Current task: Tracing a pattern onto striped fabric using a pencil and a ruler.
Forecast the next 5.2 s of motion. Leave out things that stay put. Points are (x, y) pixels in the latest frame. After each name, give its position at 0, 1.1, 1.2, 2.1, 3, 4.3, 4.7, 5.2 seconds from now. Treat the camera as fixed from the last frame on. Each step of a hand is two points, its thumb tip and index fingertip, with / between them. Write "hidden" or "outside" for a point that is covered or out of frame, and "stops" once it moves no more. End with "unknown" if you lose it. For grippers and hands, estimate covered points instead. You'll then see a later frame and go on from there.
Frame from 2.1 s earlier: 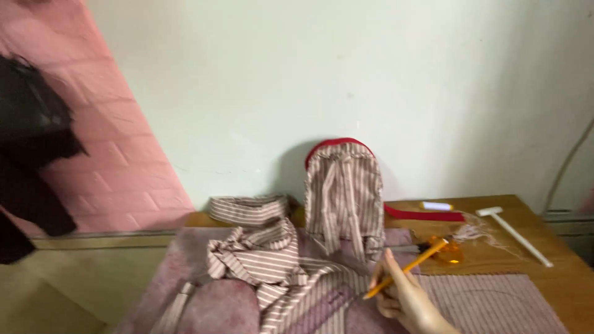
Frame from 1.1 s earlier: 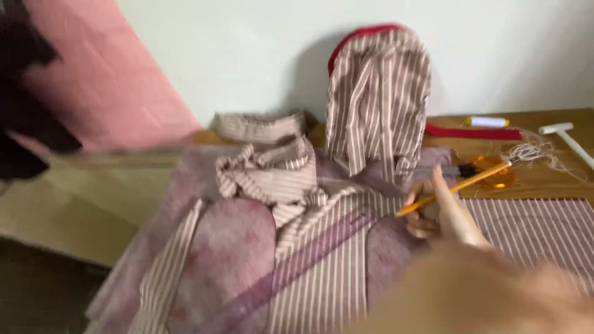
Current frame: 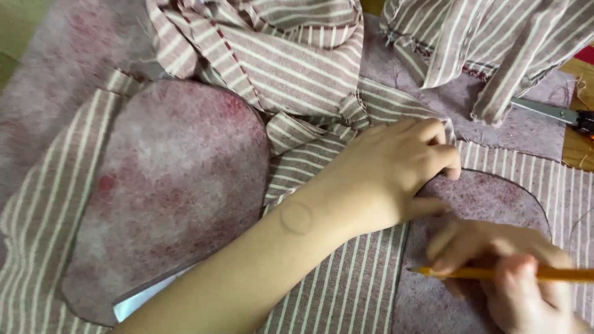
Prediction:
orange pencil: (515, 274) (588, 178) (592, 172) outside outside outside outside outside
left hand: (440, 218)/(442, 184) (436, 216)/(449, 161) (435, 217)/(451, 161) (437, 216)/(453, 167) (425, 227)/(457, 167) (442, 219)/(457, 166) (448, 218)/(461, 165) (438, 205)/(458, 159)

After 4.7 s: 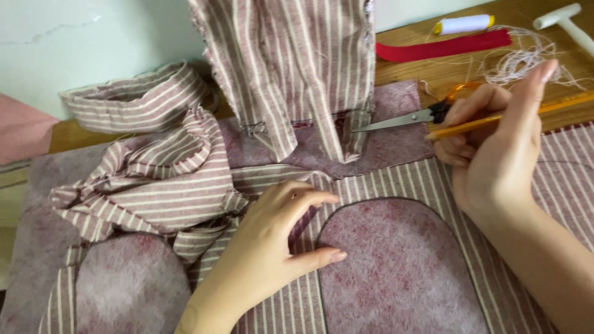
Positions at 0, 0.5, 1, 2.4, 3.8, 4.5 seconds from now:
orange pencil: (524, 113) (477, 121) (475, 121) (538, 107) (560, 101) (567, 99)
left hand: (341, 258)/(336, 205) (327, 250)/(327, 203) (331, 256)/(330, 205) (336, 257)/(335, 203) stops
right hand: (552, 72)/(464, 124) (486, 87)/(471, 117) (484, 89)/(472, 117) (545, 71)/(457, 128) stops

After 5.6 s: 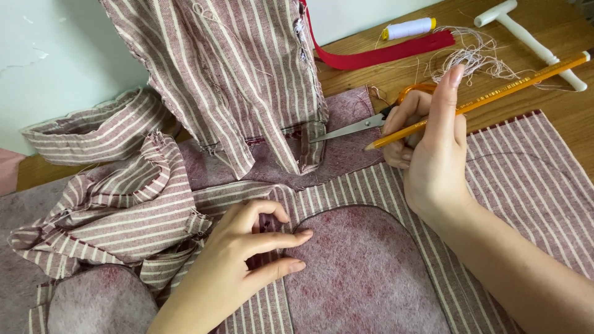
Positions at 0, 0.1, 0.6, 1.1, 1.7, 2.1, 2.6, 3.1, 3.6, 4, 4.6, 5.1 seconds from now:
orange pencil: (481, 100) (481, 100) (481, 100) (481, 100) (483, 100) (482, 101) (478, 106) (362, 282) (361, 327) (355, 316) (347, 295) (343, 292)
right hand: (455, 79)/(397, 134) (456, 79)/(396, 134) (454, 79)/(395, 134) (457, 78)/(396, 134) (457, 78)/(396, 134) (456, 79)/(394, 135) (448, 85)/(390, 142) (271, 331)/(314, 327) outside outside (270, 326)/(305, 331) (269, 324)/(303, 328)

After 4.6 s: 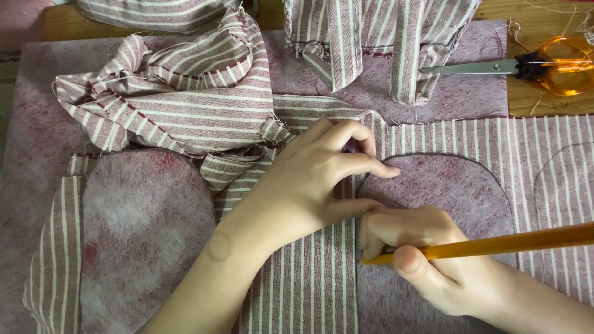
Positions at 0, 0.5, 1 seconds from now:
orange pencil: (487, 246) (480, 242) (467, 256)

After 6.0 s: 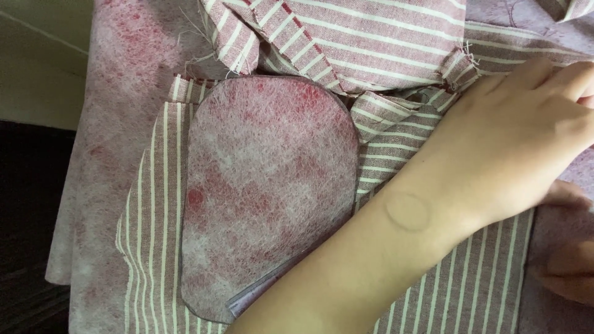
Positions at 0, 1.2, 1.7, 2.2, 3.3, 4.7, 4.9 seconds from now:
left hand: (571, 210)/(568, 136) (573, 214)/(569, 139) (564, 197)/(563, 145) (587, 185)/outside (564, 172)/outside (549, 197)/outside (553, 196)/outside

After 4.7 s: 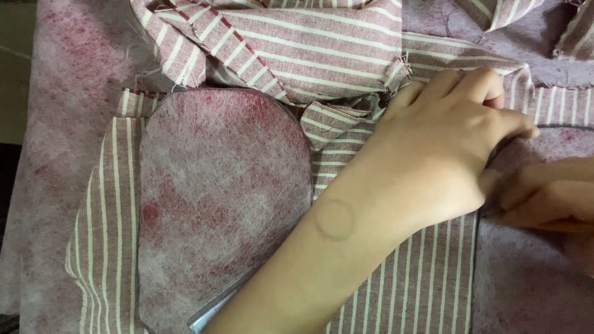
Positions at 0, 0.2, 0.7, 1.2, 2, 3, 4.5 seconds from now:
orange pencil: (566, 225) (568, 230) (568, 230) outside outside outside outside
left hand: (488, 184)/(529, 131) (492, 183)/(534, 127) (503, 182)/(528, 137) (468, 170)/(528, 141) (499, 183)/(510, 137) (508, 182)/(523, 137) (479, 183)/(527, 135)
right hand: (523, 234)/(500, 230) (517, 238)/(499, 230) (517, 233)/(501, 228) (542, 265)/(491, 245) (578, 328)/(529, 255) outside/(540, 256) outside/(510, 259)

